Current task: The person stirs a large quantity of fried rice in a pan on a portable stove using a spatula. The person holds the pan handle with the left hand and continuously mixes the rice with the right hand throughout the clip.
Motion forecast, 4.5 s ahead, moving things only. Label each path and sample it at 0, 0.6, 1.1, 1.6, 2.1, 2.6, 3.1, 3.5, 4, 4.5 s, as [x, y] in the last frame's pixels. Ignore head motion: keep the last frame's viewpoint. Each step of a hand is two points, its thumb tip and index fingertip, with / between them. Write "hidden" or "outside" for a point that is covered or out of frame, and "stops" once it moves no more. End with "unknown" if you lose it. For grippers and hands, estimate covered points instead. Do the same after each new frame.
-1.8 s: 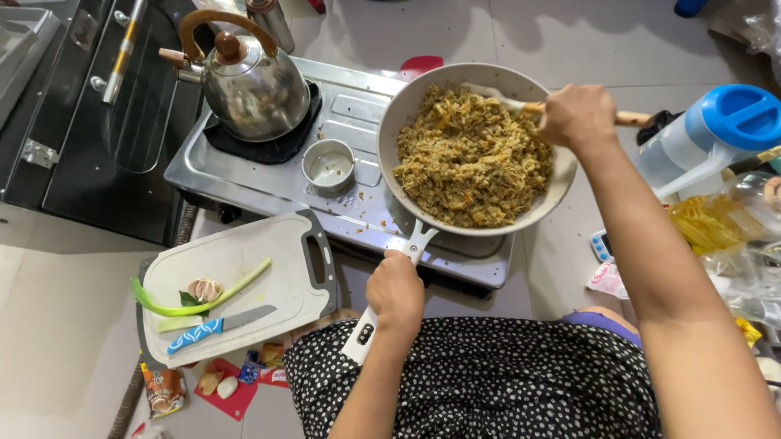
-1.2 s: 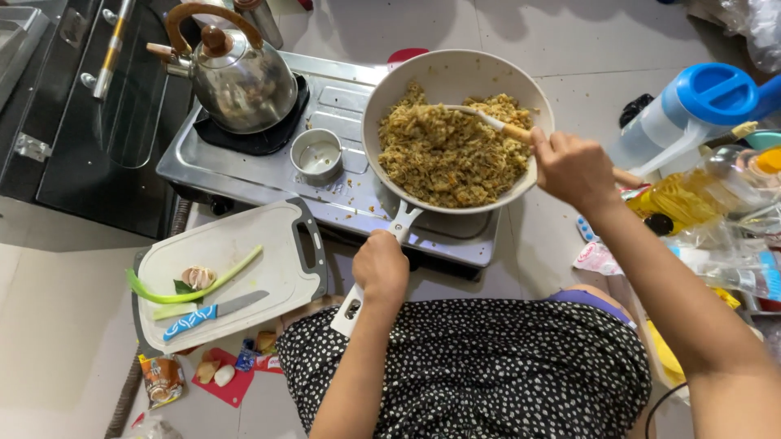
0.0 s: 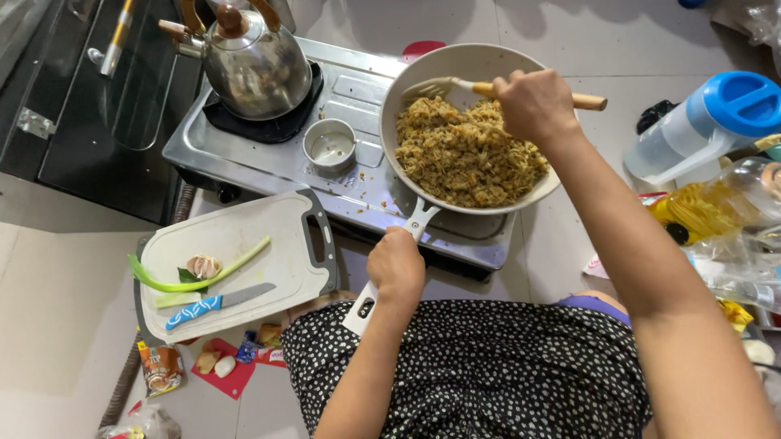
slotted spatula with wooden handle: [494, 90] [554, 141] [537, 158] [551, 138] [498, 110] [552, 128] [509, 141] [539, 135] [457, 142] [562, 134]
right hand: [512, 94]/[511, 98] [594, 168]/[564, 139] [575, 197]/[540, 164] [589, 164]/[557, 143] [511, 145]/[493, 118] [584, 164]/[559, 132] [537, 176]/[514, 146] [579, 150]/[550, 131] [461, 146]/[464, 145] [581, 149]/[571, 136]

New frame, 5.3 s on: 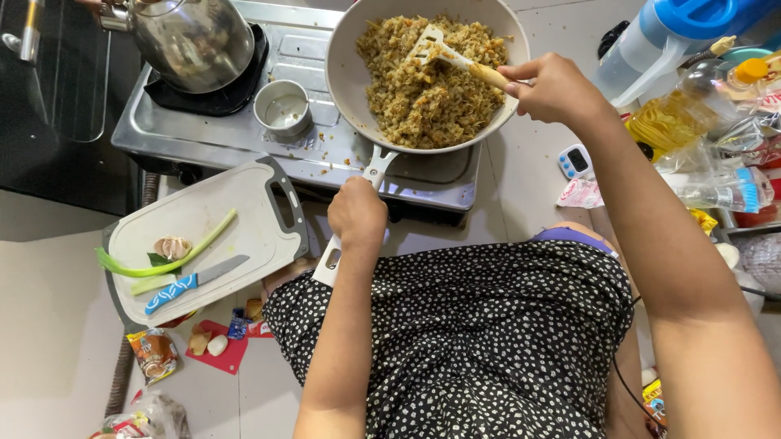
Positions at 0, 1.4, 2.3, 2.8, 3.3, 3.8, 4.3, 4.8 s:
slotted spatula with wooden handle: [491, 77] [487, 103] [493, 112] [495, 19] [448, 84] [544, 63] [508, 75] [506, 77]
right hand: [507, 86]/[500, 72] [514, 134]/[492, 116] [526, 143]/[500, 119] [507, 39]/[497, 22] [486, 114]/[461, 100] [586, 91]/[553, 65] [542, 87]/[515, 80] [542, 89]/[528, 102]

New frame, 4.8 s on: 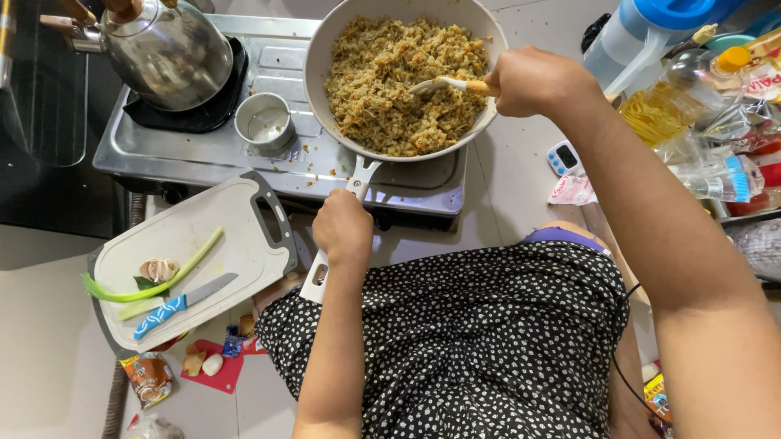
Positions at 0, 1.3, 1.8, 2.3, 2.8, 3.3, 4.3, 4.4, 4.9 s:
slotted spatula with wooden handle: [482, 88] [478, 87] [479, 89] [479, 90] [477, 93] [479, 96] [471, 13] [465, 23] [474, 93]
left hand: [349, 214]/[344, 209] [351, 214]/[346, 210] [352, 215]/[347, 209] [354, 215]/[347, 211] [350, 214]/[345, 208] [352, 214]/[346, 209] [359, 224]/[357, 223] [359, 221]/[358, 221] [352, 225]/[347, 221]
right hand: [519, 97]/[506, 111] [514, 98]/[495, 108] [515, 98]/[496, 109] [516, 100]/[494, 107] [510, 106]/[493, 113] [515, 110]/[496, 117] [480, 24]/[491, 26] [469, 28]/[489, 37] [506, 111]/[489, 85]

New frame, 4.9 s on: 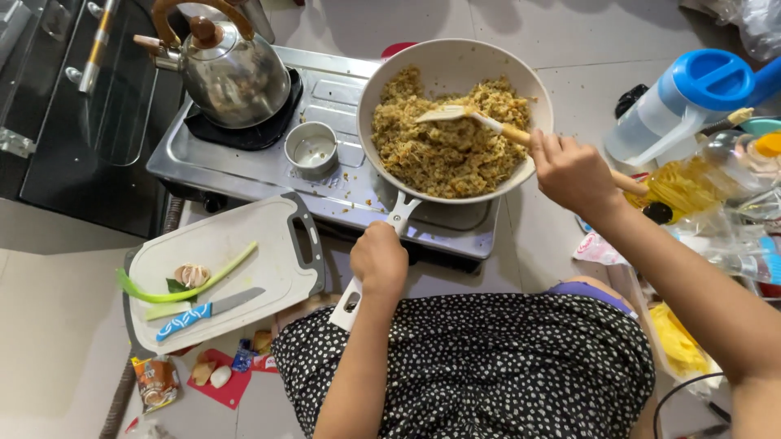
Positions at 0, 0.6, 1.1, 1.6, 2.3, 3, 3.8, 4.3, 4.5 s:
slotted spatula with wooden handle: [522, 137] [533, 63] [501, 97] [581, 92] [503, 103] [544, 148] [508, 113] [492, 115] [525, 125]
left hand: [387, 247]/[382, 243] [393, 251]/[392, 249] [391, 251]/[387, 246] [387, 239]/[381, 234] [401, 263]/[390, 255] [387, 242]/[383, 236] stops
right hand: [551, 157]/[539, 131] [535, 66]/[552, 76] [505, 94]/[518, 98] [593, 102]/[610, 109] [509, 110]/[520, 113] [591, 180]/[561, 146] [546, 138]/[510, 116] [521, 145]/[496, 127] [562, 159]/[539, 139]

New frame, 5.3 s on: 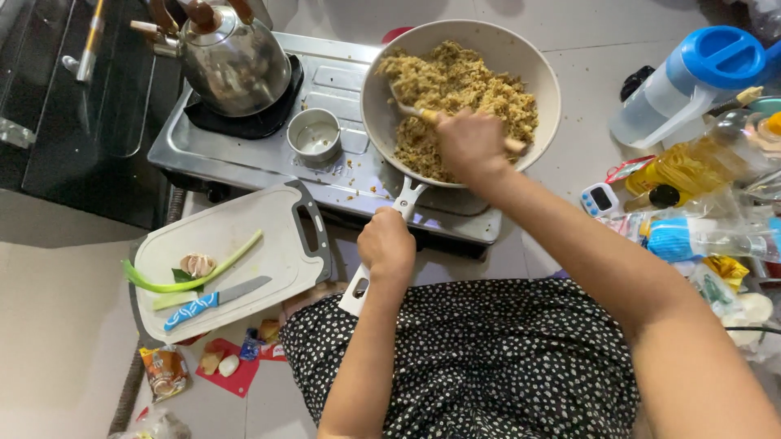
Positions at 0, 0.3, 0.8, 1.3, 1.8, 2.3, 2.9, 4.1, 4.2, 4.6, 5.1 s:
slotted spatula with wooden handle: [439, 119] [525, 112] [554, 80] [459, 109] [467, 152] [471, 99] [511, 148] [549, 113] [565, 108] [549, 126] [496, 133]
right hand: [448, 134]/[451, 136] [554, 135]/[544, 114] [577, 101]/[567, 93] [488, 133]/[483, 144] [504, 159]/[480, 160] [470, 119]/[479, 118] [550, 163]/[529, 144] [577, 143]/[569, 117] [603, 139]/[592, 111] [589, 144]/[567, 131] [524, 159]/[511, 136]

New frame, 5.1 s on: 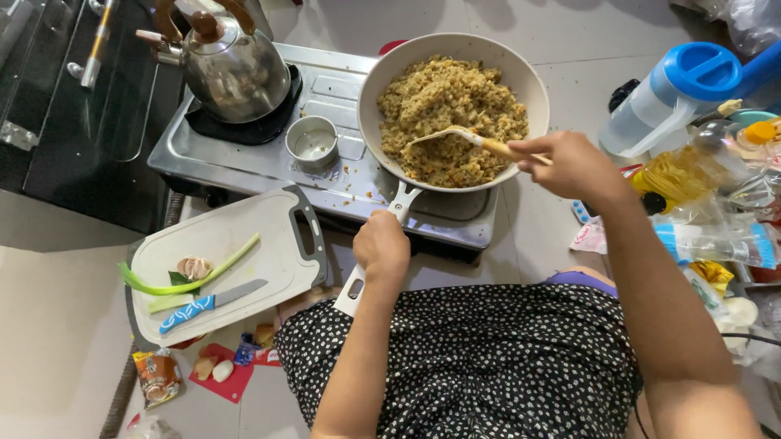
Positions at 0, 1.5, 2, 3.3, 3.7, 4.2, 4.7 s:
slotted spatula with wooden handle: [494, 146] [564, 138] [538, 140] [562, 110] [534, 119] [532, 114] [529, 112]
white pan of fried rice: [453, 115] [456, 105] [455, 106] [452, 99] stops
left hand: [388, 234]/[382, 231] [388, 229]/[382, 221] [393, 225]/[384, 224] [386, 218]/[383, 214] stops
right hand: [522, 171]/[509, 149] [603, 154]/[577, 137] [554, 153]/[549, 154] [587, 131]/[566, 114] [551, 127]/[550, 131] [550, 121]/[547, 128] [544, 121]/[546, 124]

